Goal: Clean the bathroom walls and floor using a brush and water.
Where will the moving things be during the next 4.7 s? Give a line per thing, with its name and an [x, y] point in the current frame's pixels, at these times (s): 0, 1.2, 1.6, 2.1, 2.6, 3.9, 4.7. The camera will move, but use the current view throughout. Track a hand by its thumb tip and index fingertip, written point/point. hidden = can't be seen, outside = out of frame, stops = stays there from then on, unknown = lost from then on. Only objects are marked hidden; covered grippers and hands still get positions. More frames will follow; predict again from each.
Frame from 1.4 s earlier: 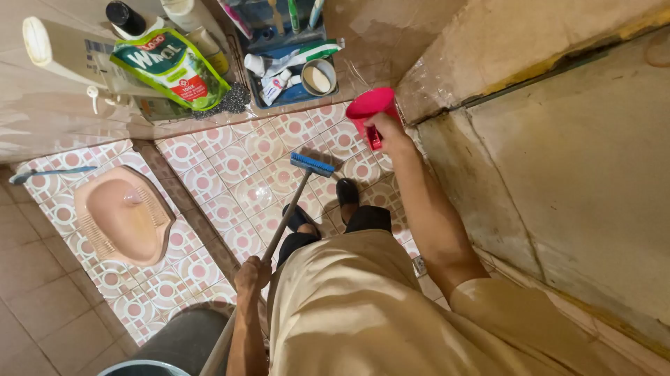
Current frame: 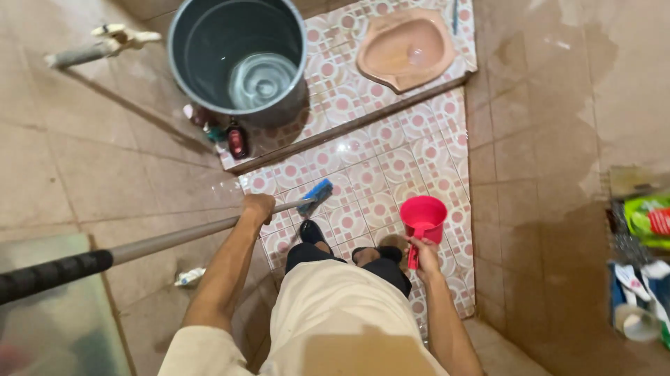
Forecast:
long-handled blue floor brush: [225, 223] [132, 131] [123, 94] [285, 191] stops
pink plastic water dipper: [423, 219] [254, 52] stops
steel wool scourer: [628, 249] [628, 249] [628, 249] [628, 249] [628, 249] hidden [622, 227]
green Wipol cleaner pouch: [649, 219] [649, 219] [649, 219] [649, 219] [649, 219] outside outside
left hand: [265, 221]/[265, 213] [178, 138]/[173, 137] [177, 124]/[168, 110] [274, 164]/[284, 148] [373, 208]/[388, 204] outside outside
right hand: [414, 236]/[410, 235] [260, 64]/[260, 68] [306, 116]/[305, 122] [328, 150]/[329, 147] [437, 241]/[443, 235] [610, 229]/[641, 227] [603, 244]/[621, 247]

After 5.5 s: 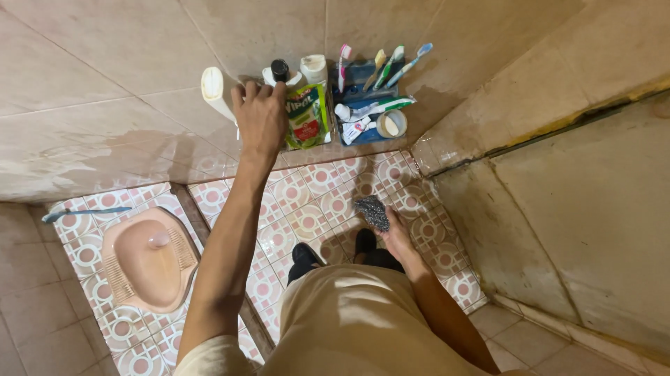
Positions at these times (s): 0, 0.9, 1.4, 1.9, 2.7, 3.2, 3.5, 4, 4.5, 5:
steel wool scourer: [372, 212] [358, 197] [377, 224] [401, 210] [389, 150] [383, 121] [362, 116] [365, 117] [391, 104] [362, 88]
left hand: [277, 100]/[279, 94] [362, 207]/[351, 192] [375, 233]/[367, 215] [393, 219]/[394, 205] [397, 192]/[395, 185] [394, 216]/[390, 209] [376, 140]/[370, 129] [365, 138]/[354, 119] [409, 117]/[391, 107] [389, 101]/[367, 98]
right hand: [387, 206]/[377, 207] [372, 206]/[368, 197] [383, 224]/[377, 207] [397, 214]/[399, 202] [403, 110]/[399, 107] [384, 123]/[381, 124] [371, 119]/[364, 120] [370, 118]/[368, 120] [409, 107]/[402, 107] [409, 98]/[400, 96]

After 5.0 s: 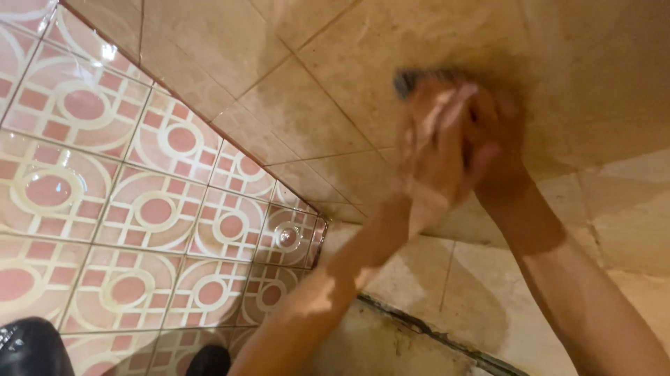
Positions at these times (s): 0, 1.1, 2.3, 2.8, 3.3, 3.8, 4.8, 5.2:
steel wool scourer: [421, 81] [390, 160] [552, 168] [518, 155] [511, 162] [490, 166] [464, 127] [569, 191]
left hand: [493, 149]/[469, 90] [290, 87]/[364, 30] [348, 112]/[442, 74] [325, 92]/[417, 36] [292, 76]/[371, 0] [284, 65]/[359, 2] [303, 86]/[394, 20] [283, 77]/[369, 6]
right hand: [466, 180]/[463, 164] [388, 173]/[384, 165] [521, 174]/[558, 177] [490, 162]/[509, 168] [487, 171]/[500, 176] [472, 175]/[494, 176] [453, 154]/[466, 156] [539, 190]/[547, 196]

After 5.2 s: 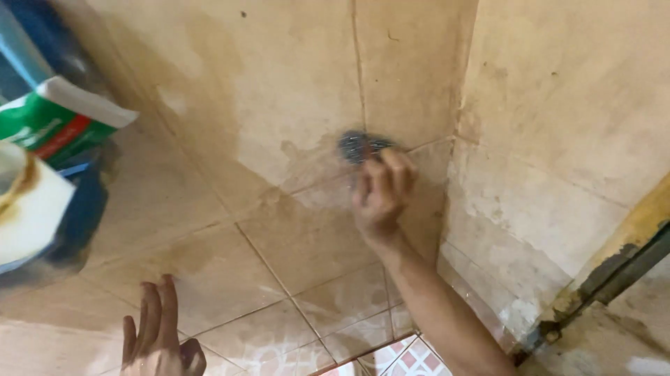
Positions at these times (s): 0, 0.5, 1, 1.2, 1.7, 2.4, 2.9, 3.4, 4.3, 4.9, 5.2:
steel wool scourer: [362, 147] [418, 142] [360, 131] [365, 260] [330, 273] [290, 196] [227, 209] [192, 214] [178, 306] [34, 304] [100, 355]
left hand: [186, 343]/[163, 277] [181, 337]/[148, 290] [185, 343]/[152, 285] [183, 352]/[152, 276] [146, 362]/[127, 294] outside/[77, 310] outside/[83, 308] outside/[44, 340] outside outside outside
right hand: [355, 170]/[360, 166] [413, 172]/[418, 164] [360, 160]/[367, 140] [368, 264]/[368, 257] [339, 281]/[322, 279] [289, 187]/[278, 172] [236, 222]/[221, 213] [208, 228]/[193, 219] [191, 313]/[170, 307] [49, 318]/[19, 313] [120, 356]/[92, 360]

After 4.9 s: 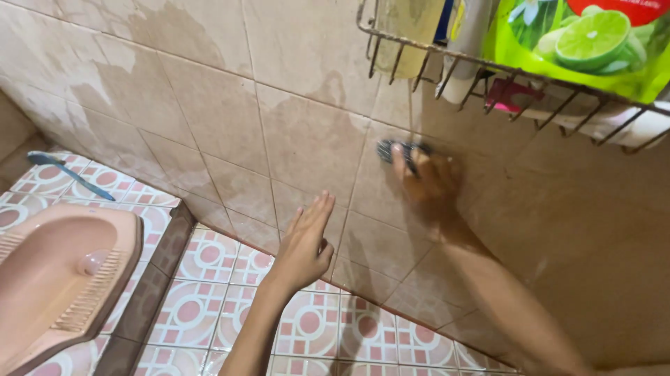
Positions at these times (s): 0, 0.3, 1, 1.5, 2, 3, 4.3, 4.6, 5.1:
steel wool scourer: [399, 153] [375, 210] [339, 115] [311, 109] [295, 104] [270, 167] [315, 124] [309, 196] [352, 120]
left hand: [322, 242]/[329, 194] [307, 249]/[305, 201] [274, 222]/[275, 178] [253, 214]/[258, 174] [246, 212]/[251, 172] [227, 221]/[233, 178] [251, 219]/[256, 180] [257, 218]/[264, 178] [239, 218]/[245, 179]
right hand: [395, 168]/[390, 152] [384, 221]/[372, 210] [337, 133]/[334, 114] [312, 129]/[304, 114] [297, 122]/[288, 108] [279, 165]/[270, 159] [318, 136]/[309, 126] [320, 199]/[307, 193] [360, 130]/[349, 125]

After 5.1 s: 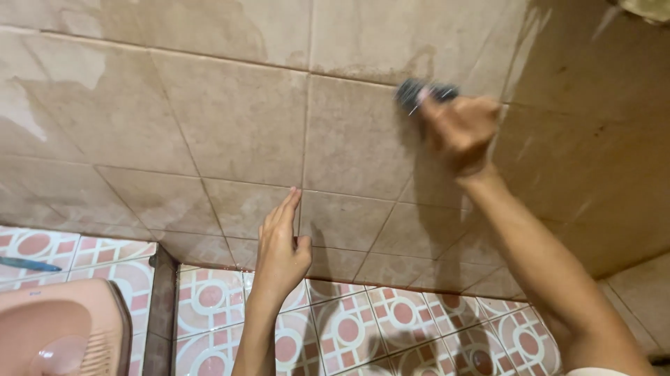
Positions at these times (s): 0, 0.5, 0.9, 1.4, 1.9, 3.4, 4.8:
steel wool scourer: [423, 95] [259, 90] [268, 48] [272, 106] [247, 163] [125, 43] [138, 176]
left hand: [299, 238]/[295, 191] [260, 240]/[251, 191] [237, 247]/[227, 197] [230, 245]/[217, 196] [243, 237]/[227, 190] [165, 266]/[140, 215] [158, 276]/[127, 226]
right hand: [433, 104]/[420, 102] [271, 106]/[258, 89] [278, 60]/[265, 50] [284, 118]/[272, 112] [259, 166]/[246, 163] [137, 59]/[128, 44] [151, 171]/[154, 174]

